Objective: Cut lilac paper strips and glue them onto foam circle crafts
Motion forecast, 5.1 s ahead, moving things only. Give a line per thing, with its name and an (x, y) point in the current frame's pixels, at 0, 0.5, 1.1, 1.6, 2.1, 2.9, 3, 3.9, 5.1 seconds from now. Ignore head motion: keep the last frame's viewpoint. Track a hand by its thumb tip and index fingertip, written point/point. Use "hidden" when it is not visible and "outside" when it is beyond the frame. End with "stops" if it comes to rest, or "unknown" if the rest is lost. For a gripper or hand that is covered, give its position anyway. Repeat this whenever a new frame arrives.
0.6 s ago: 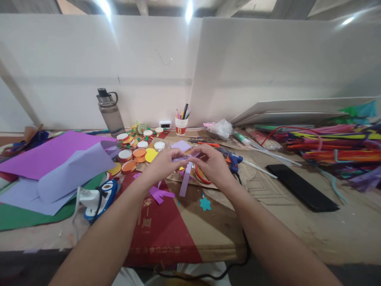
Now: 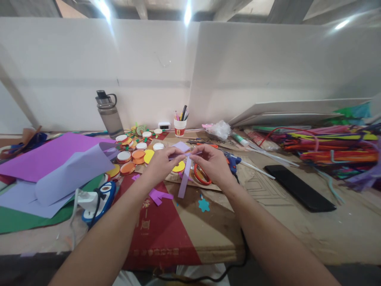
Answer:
left hand: (185, 156)/(185, 156) (188, 159)/(188, 155) (189, 158)/(185, 159) (188, 159)/(186, 160) (189, 158)/(186, 161) (190, 160)/(188, 165) (190, 158)/(188, 165) (189, 157)/(187, 165) (187, 161)/(184, 166)
right hand: (189, 156)/(191, 154) (190, 155)/(195, 154) (190, 156)/(196, 147) (192, 154)/(198, 146) (192, 155)/(197, 146) (192, 154)/(199, 148) (193, 154)/(199, 148) (193, 153)/(194, 159) (196, 150)/(198, 157)

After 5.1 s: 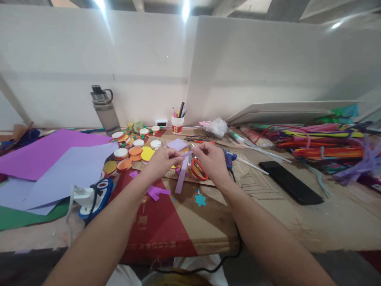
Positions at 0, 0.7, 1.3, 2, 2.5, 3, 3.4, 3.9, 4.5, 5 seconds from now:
long lilac paper strip: (186, 153) (187, 154) (188, 155) (187, 154) (187, 154) (187, 152) (191, 149) (192, 148) (196, 148) (198, 147)
left hand: (184, 158)/(181, 162) (185, 160)/(182, 165) (187, 161)/(183, 167) (185, 160)/(184, 162) (183, 160)/(181, 162) (184, 159)/(182, 160) (185, 159)/(182, 157) (184, 156)/(182, 158) (185, 159)/(180, 152) (184, 155)/(180, 156)
right hand: (193, 147)/(195, 154) (189, 150)/(191, 158) (193, 146)/(197, 155) (188, 151)/(191, 156) (188, 150)/(190, 155) (184, 153)/(185, 156) (188, 150)/(187, 151) (190, 149)/(190, 151) stops

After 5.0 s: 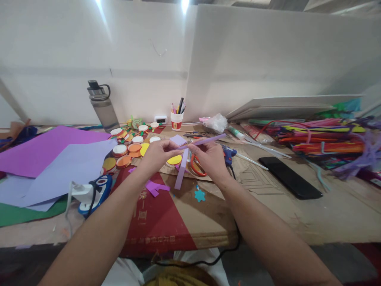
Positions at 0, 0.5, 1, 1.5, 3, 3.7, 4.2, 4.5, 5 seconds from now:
long lilac paper strip: (196, 143) (196, 143) (197, 141) (204, 141) (208, 138) (203, 138) (199, 140) (197, 142) (196, 142)
left hand: (183, 151)/(179, 152) (182, 152)/(178, 153) (182, 152)/(177, 153) (182, 155)/(180, 154) (177, 157)/(179, 155) (177, 156)/(175, 157) unknown
right hand: (189, 144)/(188, 145) (189, 145)/(188, 146) (190, 143)/(190, 146) (188, 145)/(187, 147) (193, 141)/(192, 143) (193, 140)/(192, 145) (188, 143)/(190, 151) (194, 139)/(190, 143) (208, 131)/(201, 134)

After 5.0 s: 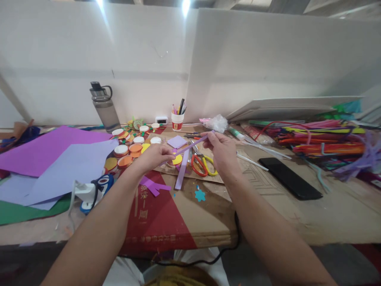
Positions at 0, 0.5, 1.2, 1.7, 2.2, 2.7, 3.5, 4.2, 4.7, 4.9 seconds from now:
long lilac paper strip: (196, 142) (194, 144) (191, 148) (198, 144) (199, 143) (193, 139) (190, 144) (172, 133) (147, 123) (143, 127)
left hand: (175, 158)/(173, 163) (179, 159)/(179, 158) (183, 157)/(181, 164) (178, 164)/(178, 168) (177, 165)/(176, 168) (188, 162)/(186, 166) (192, 158)/(191, 162) (184, 147)/(180, 148) (172, 139)/(166, 139) (171, 139)/(166, 138)
right hand: (209, 132)/(202, 134) (206, 133)/(199, 136) (191, 144)/(194, 152) (207, 133)/(204, 137) (212, 130)/(208, 135) (186, 146)/(186, 151) (192, 142)/(185, 146) (182, 152)/(184, 158) (197, 162)/(198, 157) (198, 165)/(197, 158)

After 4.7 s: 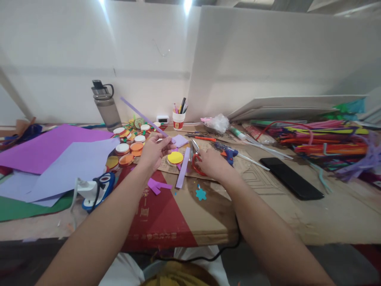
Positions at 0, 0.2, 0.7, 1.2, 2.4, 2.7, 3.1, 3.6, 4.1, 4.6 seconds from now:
long lilac paper strip: (149, 122) (144, 125) (145, 127) (142, 122) (148, 125) (148, 124) (148, 124) (147, 122) (181, 130) (187, 134)
red and yellow scissors: (197, 155) (197, 156) (197, 150) hidden (184, 156) (184, 156) (183, 156) (189, 146) (199, 140) (197, 143)
left hand: (173, 137)/(168, 138) (172, 138)/(168, 137) (167, 140)/(163, 139) (164, 137)/(160, 137) (166, 137)/(160, 137) (166, 137)/(160, 137) (166, 137)/(160, 137) (168, 139)/(164, 136) (188, 161)/(188, 158) (193, 164)/(191, 162)
right hand: (198, 161)/(199, 156) (199, 164)/(198, 157) (194, 156)/(195, 149) unknown

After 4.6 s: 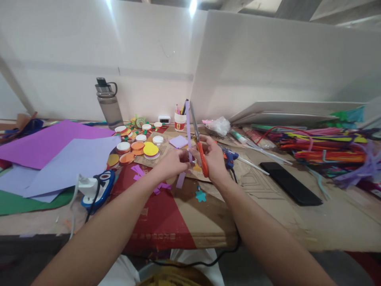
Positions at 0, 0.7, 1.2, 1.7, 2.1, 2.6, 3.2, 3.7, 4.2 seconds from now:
long lilac paper strip: (189, 135) (191, 145) (186, 143) (150, 120) (143, 120) (150, 124) stops
red and yellow scissors: (199, 144) (202, 141) (201, 141) (192, 149) (184, 156) stops
left hand: (195, 165)/(192, 163) (193, 155)/(188, 154) (193, 154)/(188, 155) (159, 127)/(157, 129) (157, 127)/(153, 129) (161, 129)/(157, 132) stops
right hand: (190, 148)/(195, 138) (192, 146)/(196, 141) (192, 145)/(197, 140) (184, 154)/(185, 150) (179, 160)/(183, 165) stops

